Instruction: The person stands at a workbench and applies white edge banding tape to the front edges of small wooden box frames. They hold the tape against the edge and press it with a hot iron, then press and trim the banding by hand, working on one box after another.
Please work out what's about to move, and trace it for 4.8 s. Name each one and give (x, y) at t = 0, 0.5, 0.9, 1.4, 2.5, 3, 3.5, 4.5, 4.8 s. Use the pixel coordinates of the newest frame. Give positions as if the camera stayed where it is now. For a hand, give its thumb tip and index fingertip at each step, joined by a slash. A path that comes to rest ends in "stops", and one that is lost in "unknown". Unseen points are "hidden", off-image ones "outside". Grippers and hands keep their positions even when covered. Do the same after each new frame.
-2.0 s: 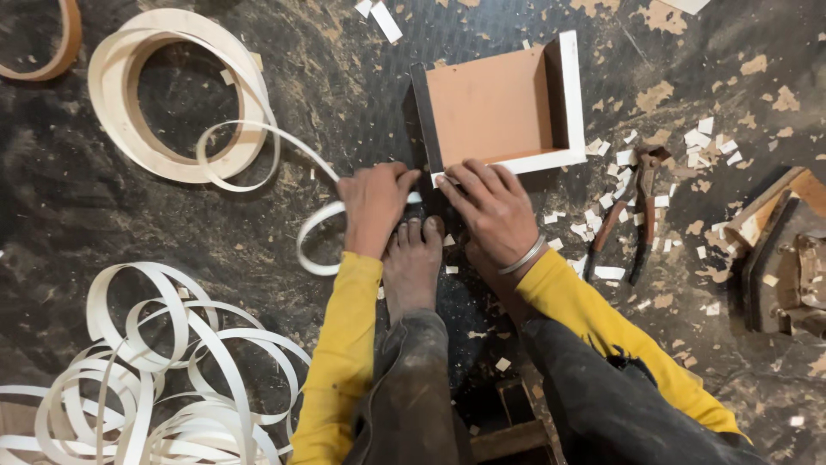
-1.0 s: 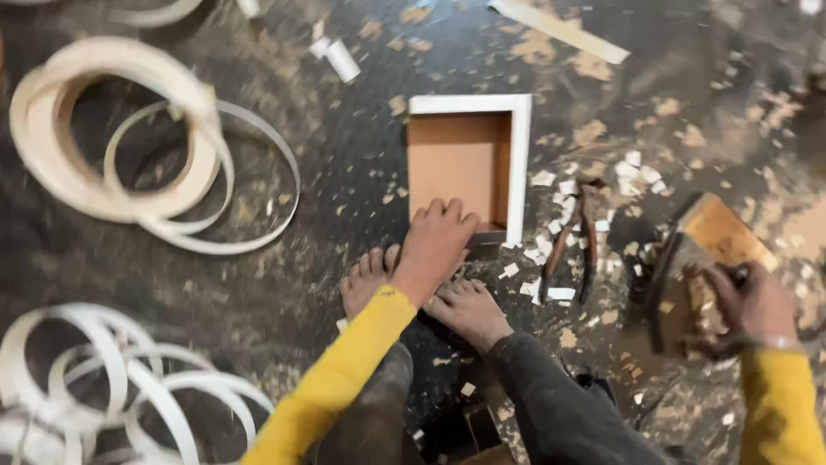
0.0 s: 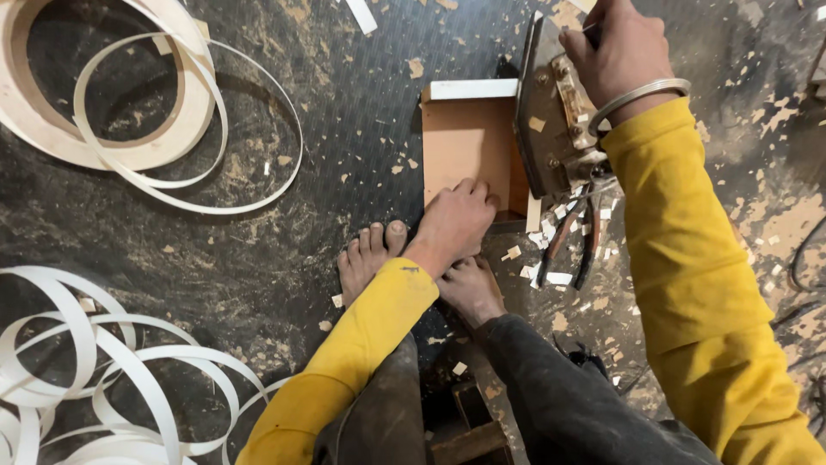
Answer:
small wooden box frame: (472, 149) (478, 153) (479, 152) (469, 150) (471, 149) (442, 135) (449, 135) (439, 129) (435, 133)
clothes iron with black handle: (563, 110) (568, 210) (558, 215) (546, 126) (717, 264) stops
long straight cream strip: (654, 20) (654, 20) (654, 20) (654, 20) (654, 20) (654, 20) (588, 5) (592, 42) (592, 42)
left hand: (476, 221)/(480, 208) (471, 221)/(479, 206) (467, 224)/(476, 208) (466, 226)/(470, 213) (440, 223)/(463, 205) (441, 218)/(465, 194) (445, 216)/(467, 195) (445, 222)/(459, 194) (440, 223)/(458, 195)
right hand: (571, 44)/(597, 27) (571, 167)/(599, 160) (559, 170)/(589, 157) (540, 73)/(567, 60) (482, 186)/(516, 149) (458, 13)/outside outside unknown

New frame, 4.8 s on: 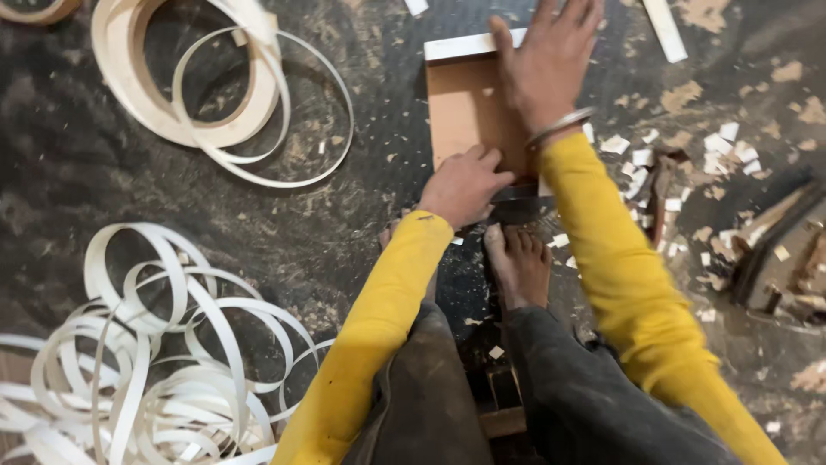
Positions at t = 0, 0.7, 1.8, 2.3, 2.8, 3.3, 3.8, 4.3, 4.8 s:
small wooden box frame: (483, 114) (511, 89) (519, 61) stops
white edge banding tape: (345, 152) (345, 152) (369, 103) (354, 154) (390, 128) (321, 124) (404, 126) (371, 152) (371, 142)
left hand: (487, 205)/(507, 178) (501, 186)/(509, 158) (325, 116)/(312, 107) (281, 196)/(273, 177) (414, 263)/(395, 213) (335, 128)/(366, 129) (451, 174)/(445, 176) (498, 164)/(504, 143) (488, 159)/(491, 139)

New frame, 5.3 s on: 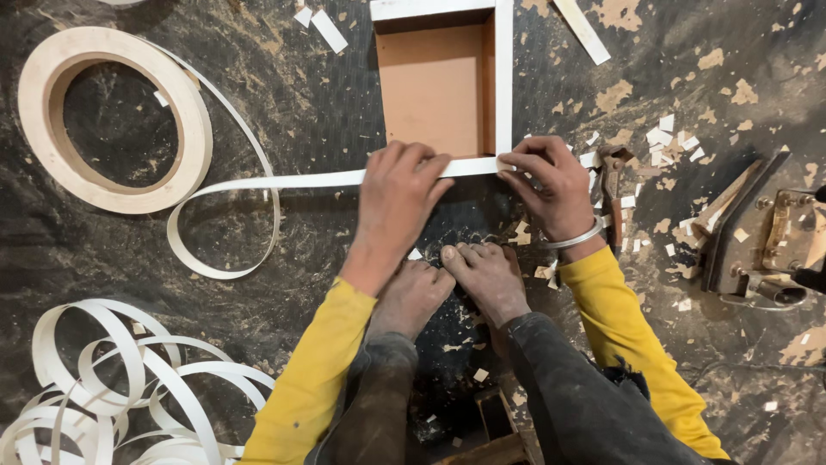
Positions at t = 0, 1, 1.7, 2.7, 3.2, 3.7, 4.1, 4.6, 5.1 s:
clothes iron with black handle: (768, 235) (768, 235) (768, 235) (567, 213) (543, 198) (530, 193) (493, 186) (459, 186) (405, 179)
white edge banding tape: (323, 180) (342, 186) (338, 187) (333, 189) (335, 190) (313, 190) (299, 192) (282, 193) (263, 191)
left hand: (448, 184)/(444, 158) (465, 177)/(465, 166) (466, 177)/(464, 168) (470, 179)/(466, 169) (466, 181)/(461, 165) (433, 187)/(424, 168) (414, 188)/(404, 170) (399, 194)/(389, 170) (353, 184)/(353, 178)
right hand: (503, 173)/(506, 155) (504, 173)/(507, 157) (458, 263)/(446, 248) (588, 216)/(602, 202) (546, 189)/(566, 169) (528, 184)/(554, 170) (493, 183)/(517, 167) (452, 181)/(468, 153) (397, 186)/(420, 156)

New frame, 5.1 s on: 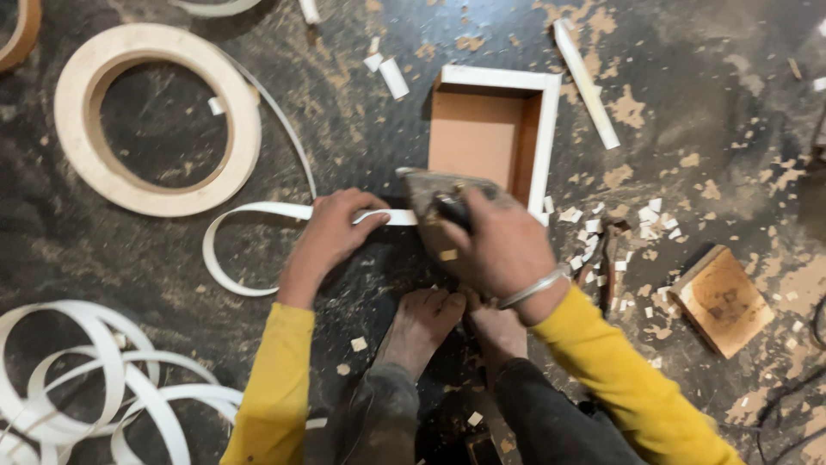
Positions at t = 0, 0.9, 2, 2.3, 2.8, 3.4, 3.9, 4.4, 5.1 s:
clothes iron with black handle: (449, 220) (518, 230) (509, 223) (567, 242) (664, 288) (755, 321) stops
white edge banding tape: (294, 211) (303, 220) (328, 200) (328, 200) (340, 199) (345, 197) (347, 202) (338, 197) (338, 196)
left hand: (385, 217)/(383, 211) (416, 208)/(387, 205) (411, 244)/(420, 206) (426, 237)/(423, 211) (448, 219)/(418, 209) (437, 211)/(428, 207) (440, 151)/(434, 159) (423, 148)/(414, 156) (439, 145)/(428, 160)
right hand: (442, 225)/(466, 201) (522, 221)/(541, 202) (512, 223)/(523, 200) (571, 235)/(584, 222) (473, 301)/(464, 278) (469, 300)/(460, 273) (443, 234)/(449, 175) (465, 159)/(489, 123) (591, 143)/(569, 114)

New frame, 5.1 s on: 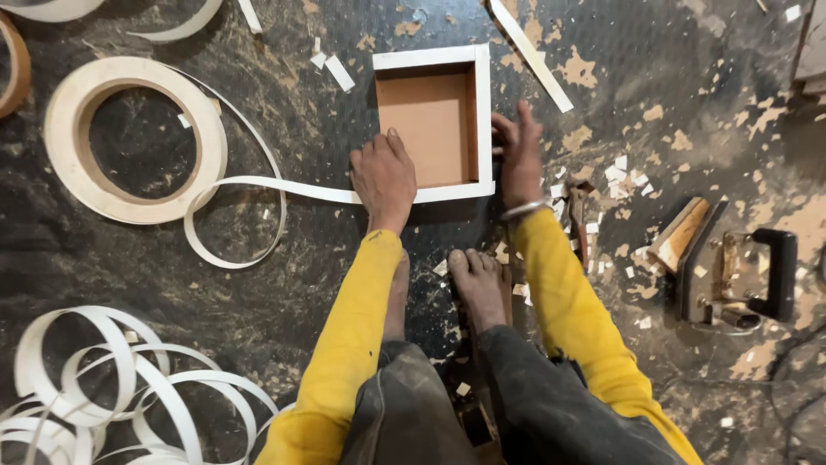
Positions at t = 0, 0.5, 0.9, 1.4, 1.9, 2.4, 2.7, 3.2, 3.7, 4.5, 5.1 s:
small wooden box frame: (435, 123) (437, 124) (437, 124) (436, 126) (436, 134) (440, 136) (442, 138) stops
left hand: (395, 130)/(391, 146) (400, 135)/(394, 151) (403, 142)/(397, 153) stops
right hand: (534, 108)/(517, 83) (501, 185)/(501, 188) (494, 189)/(503, 193) (488, 188)/(495, 191) (494, 185)/(494, 196) (498, 190)/(500, 192) (491, 193)/(499, 196) (498, 194)/(496, 197) (497, 203)/(499, 204) (495, 196)/(498, 198) (466, 263)/(461, 244)

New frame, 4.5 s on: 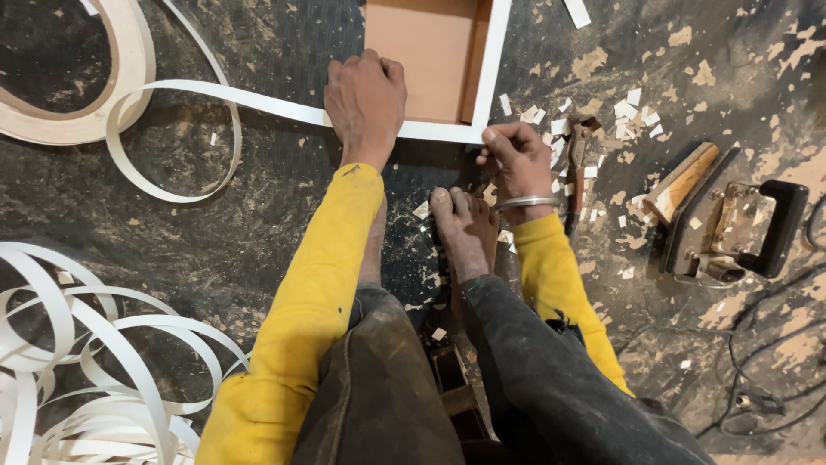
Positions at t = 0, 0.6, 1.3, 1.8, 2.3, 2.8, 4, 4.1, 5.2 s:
small wooden box frame: (432, 61) (432, 60) (441, 38) (436, 36) (439, 38) (434, 52) (473, 90) (472, 102) (460, 99)
clothes iron with black handle: (733, 222) (733, 222) (733, 222) (733, 222) (733, 222) (733, 222) (734, 219) (706, 214) (564, 157)
white edge banding tape: (271, 105) (271, 105) (258, 100) (220, 118) (229, 116) (212, 156) (221, 132) stops
left hand: (386, 57)/(375, 72) (384, 58)/(376, 73) (348, 50)/(362, 62) (354, 125)/(345, 119) (371, 121)/(365, 114) (342, 135)/(334, 135) (422, 59)/(401, 14) (405, 98)/(380, 71) (405, 120)/(375, 63)
right hand: (487, 130)/(490, 133) (449, 205)/(444, 184) (383, 134)/(386, 100) (393, 144)/(376, 127) (392, 148)/(376, 131) (389, 153)/(377, 136) (449, 221)/(440, 196) (439, 220)/(434, 198) (577, 105)/(616, 101)

